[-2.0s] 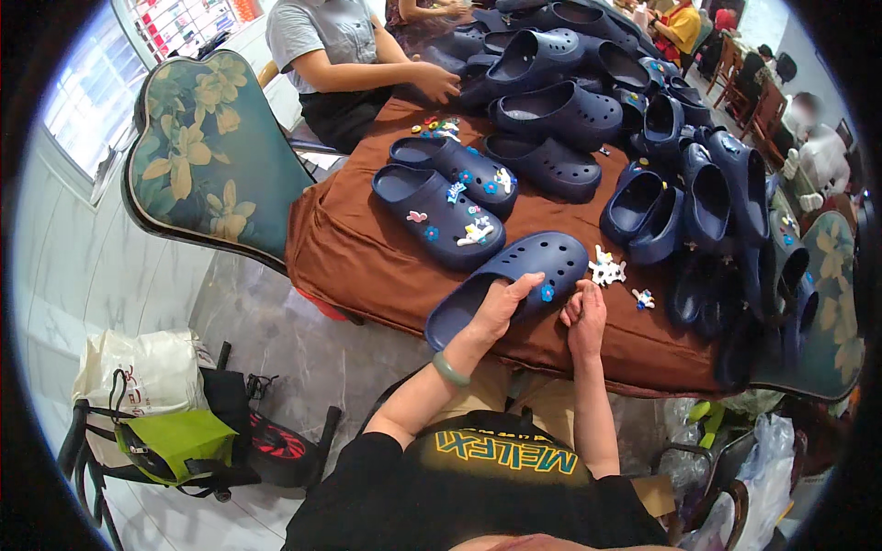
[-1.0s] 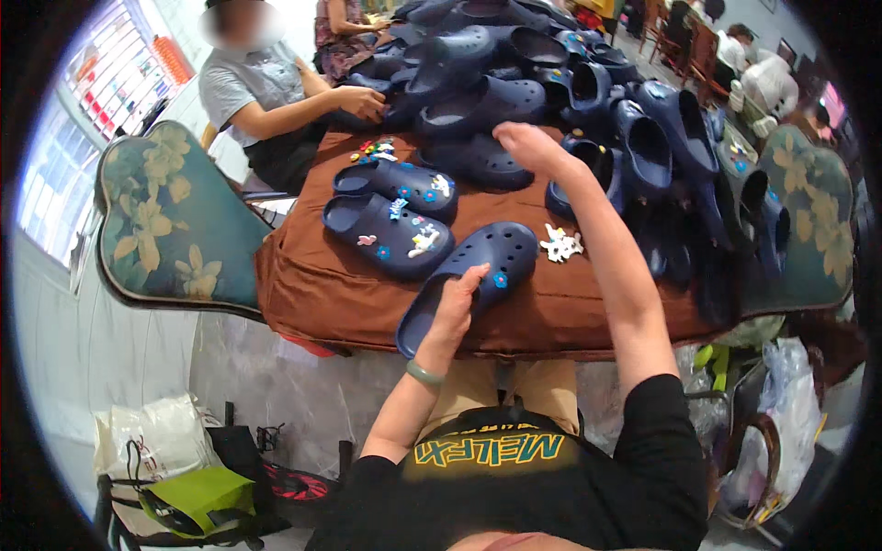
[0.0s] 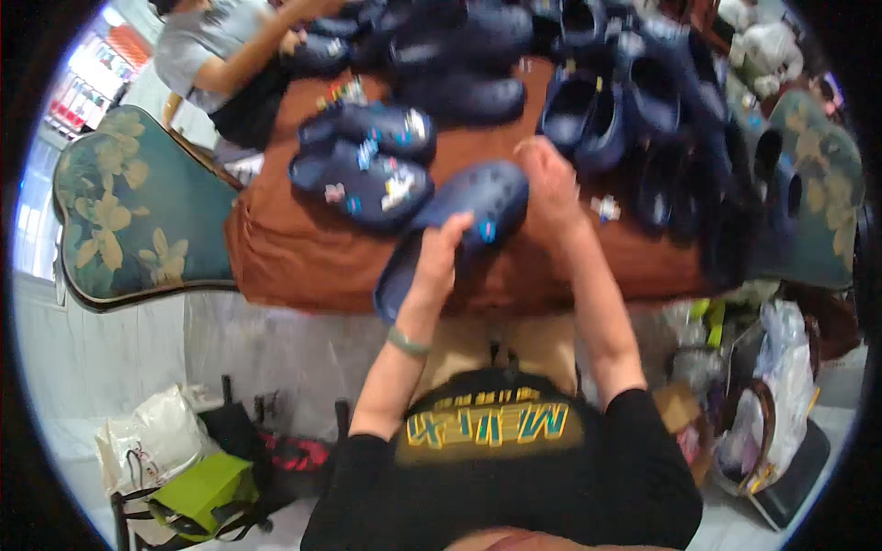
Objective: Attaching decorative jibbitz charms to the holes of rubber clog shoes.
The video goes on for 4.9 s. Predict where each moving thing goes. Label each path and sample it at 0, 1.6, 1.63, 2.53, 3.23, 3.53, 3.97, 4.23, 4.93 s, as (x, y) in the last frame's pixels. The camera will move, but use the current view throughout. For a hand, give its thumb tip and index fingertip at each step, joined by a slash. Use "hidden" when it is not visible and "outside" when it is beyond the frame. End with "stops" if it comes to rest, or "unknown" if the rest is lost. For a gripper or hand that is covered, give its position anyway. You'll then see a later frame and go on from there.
navy rubber clog: (452, 231) (453, 228) (453, 228) (466, 245) (474, 246) (464, 251) (462, 247) (459, 249) (434, 257)
white cartoon charm with blue accents: (554, 188) (554, 188) (554, 188) (575, 167) (726, 365) (660, 257) (540, 195) (528, 196) (452, 228)
blue flower charm: (487, 230) (573, 209) stops
left hand: (465, 215)/(472, 206) (461, 219)/(463, 222) (461, 220)/(463, 224) (488, 261)/(490, 235) (469, 262)/(471, 236) (470, 269)/(472, 232) (485, 266)/(486, 226) (484, 269)/(484, 228) (482, 278)/(483, 234)
right hand: (534, 149)/(524, 152) (561, 215)/(569, 204) (564, 211)/(573, 200) (574, 173)/(574, 164) (726, 368)/(726, 357) (663, 264)/(660, 253) (546, 200)/(545, 191) (538, 202)/(537, 189) (481, 226)/(465, 220)

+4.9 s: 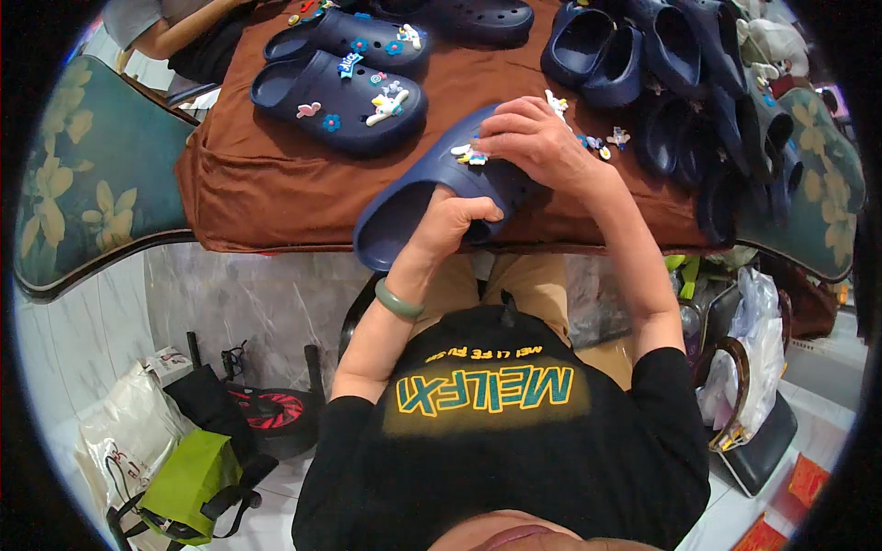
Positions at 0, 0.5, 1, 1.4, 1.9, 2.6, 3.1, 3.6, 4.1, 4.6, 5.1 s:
navy rubber clog: (444, 186) (467, 162) (492, 174) (464, 177) (469, 174) (469, 171) (472, 177) (485, 172) (475, 172) (460, 170) (466, 169)
white cartoon charm with blue accents: (470, 153) (442, 131) (474, 145) (472, 140) (473, 139) (475, 138) (477, 146) (474, 139) (473, 142) (460, 140) (447, 141)
left hand: (500, 213)/(501, 164) (456, 170)/(466, 159) (459, 178)/(469, 180) (494, 178)/(497, 149) (492, 181)/(495, 149) (496, 184)/(497, 151) (502, 191)/(502, 158) (492, 184)/(490, 149) (496, 183)/(486, 148) (486, 180)/(481, 148) (468, 179)/(467, 173)
right hand: (501, 154)/(484, 146) (572, 209)/(574, 196) (734, 366)/(737, 358) (607, 204)/(616, 188) (555, 176)/(560, 148) (565, 156)/(563, 132) (582, 159)/(588, 153) (590, 151)/(601, 135) (596, 151)/(605, 134) (594, 156)/(598, 147) (600, 156)/(596, 154)

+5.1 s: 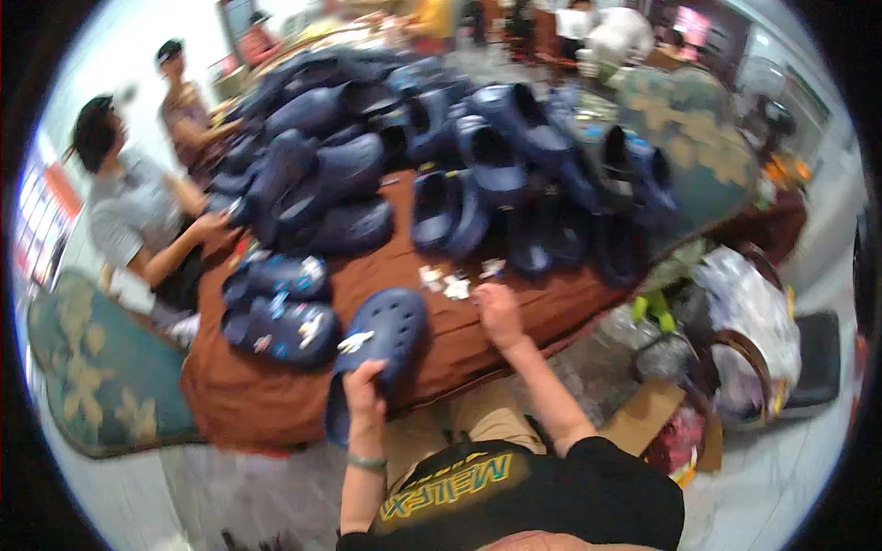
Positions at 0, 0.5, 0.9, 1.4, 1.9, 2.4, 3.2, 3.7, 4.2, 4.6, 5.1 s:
navy rubber clog: (376, 355) (379, 356) (376, 358) (368, 350) (380, 353) (385, 369) (376, 361) (382, 352) (380, 347) (372, 341) (376, 334)
white cartoon charm with blue accents: (356, 340) (365, 337) (368, 335) (353, 333) (371, 336) (391, 346) (375, 339) (363, 340) (358, 334) (349, 320) (354, 314)
blue flower charm: hidden (488, 299) (518, 283) (549, 286) (421, 313) (408, 313) (387, 314) (382, 315) (380, 310) (368, 297) (374, 290)
left hand: (380, 361)/(378, 357) (393, 357)/(397, 353) (397, 357)/(396, 338) (385, 359)/(388, 344) (402, 367)/(403, 341) (427, 376)/(414, 347) (407, 362)/(399, 337) (384, 364)/(392, 362) (371, 357)/(383, 348) (362, 333)/(370, 329) (372, 321)/(382, 317)
right hand: (481, 292)/(480, 292) (499, 298)/(493, 291) (528, 282)/(525, 277) (557, 290)/(554, 279) (425, 316)/(424, 306) (412, 318)/(402, 293) (408, 313)/(400, 284) (647, 298)/(607, 335) (714, 353)/(669, 372) (601, 319)/(571, 348) (467, 293)/(468, 277)

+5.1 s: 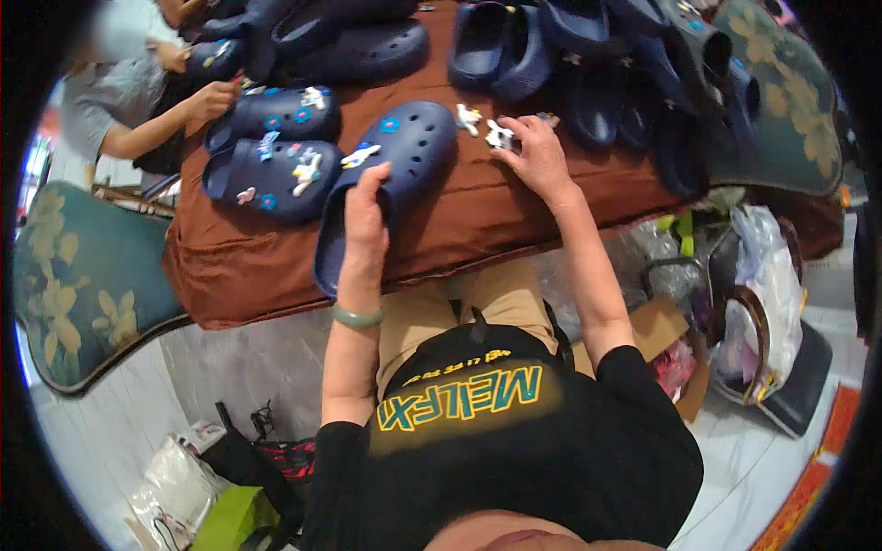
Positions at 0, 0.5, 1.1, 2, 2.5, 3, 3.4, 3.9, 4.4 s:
navy rubber clog: (386, 182) (385, 184) (381, 183) (380, 182) (387, 180) (387, 181) (386, 195) (382, 198) (380, 201)
blue flower charm: (389, 125) (390, 127) (392, 124) (390, 123) (391, 123) (390, 124) (404, 137) stops
white cartoon charm with yellow accents: (469, 118) (469, 118) (477, 124) (416, 155) (413, 154) (414, 152) (422, 175) stops
small heart charm: (535, 153) (535, 153) (535, 153) (535, 153) (535, 153) (534, 157) (534, 159) (463, 135) (453, 141)
left hand: (382, 165)/(396, 161) (388, 167)/(404, 162) (390, 162)/(405, 160) (415, 176)/(420, 160) (411, 177)/(418, 167) (411, 178)/(413, 161) (415, 202)/(420, 181) (419, 202)/(424, 177) (421, 207)/(425, 183)
right hand: (505, 145)/(509, 126) (516, 136)/(516, 120) (483, 128)/(485, 115) (432, 163)/(426, 148) (437, 182)/(431, 155) (527, 161)/(537, 147) (529, 159)/(537, 151) (465, 143)/(469, 129) (472, 168)/(454, 151)

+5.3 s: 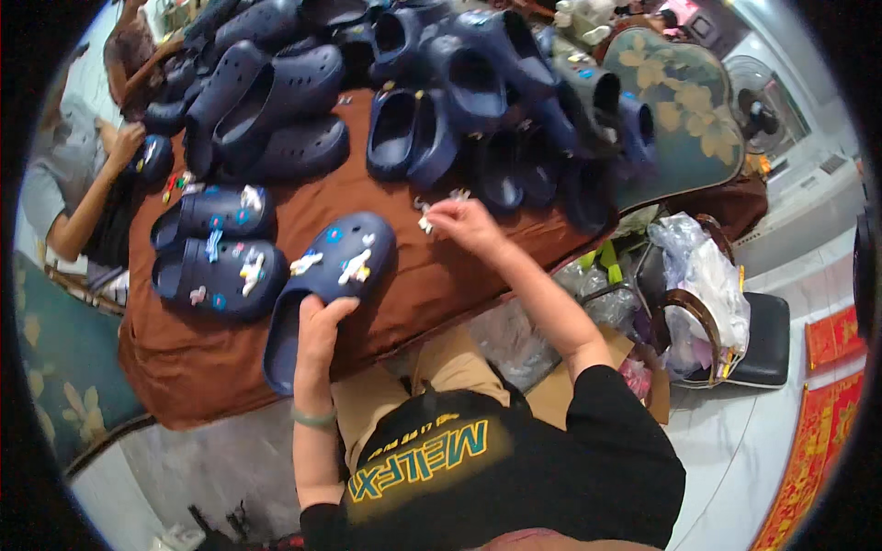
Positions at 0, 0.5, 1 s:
white cartoon charm with blue accents: (306, 260) (312, 252) (319, 247)
blue flower charm: (333, 234) (339, 227) (347, 223)
white cartoon charm with yellow accents: (356, 267) (363, 258) (371, 255)
white charm with black stud: (427, 220) (362, 219) (370, 219)
right hand: (429, 216)/(425, 218) (372, 219)/(367, 212) (376, 222)/(375, 219)

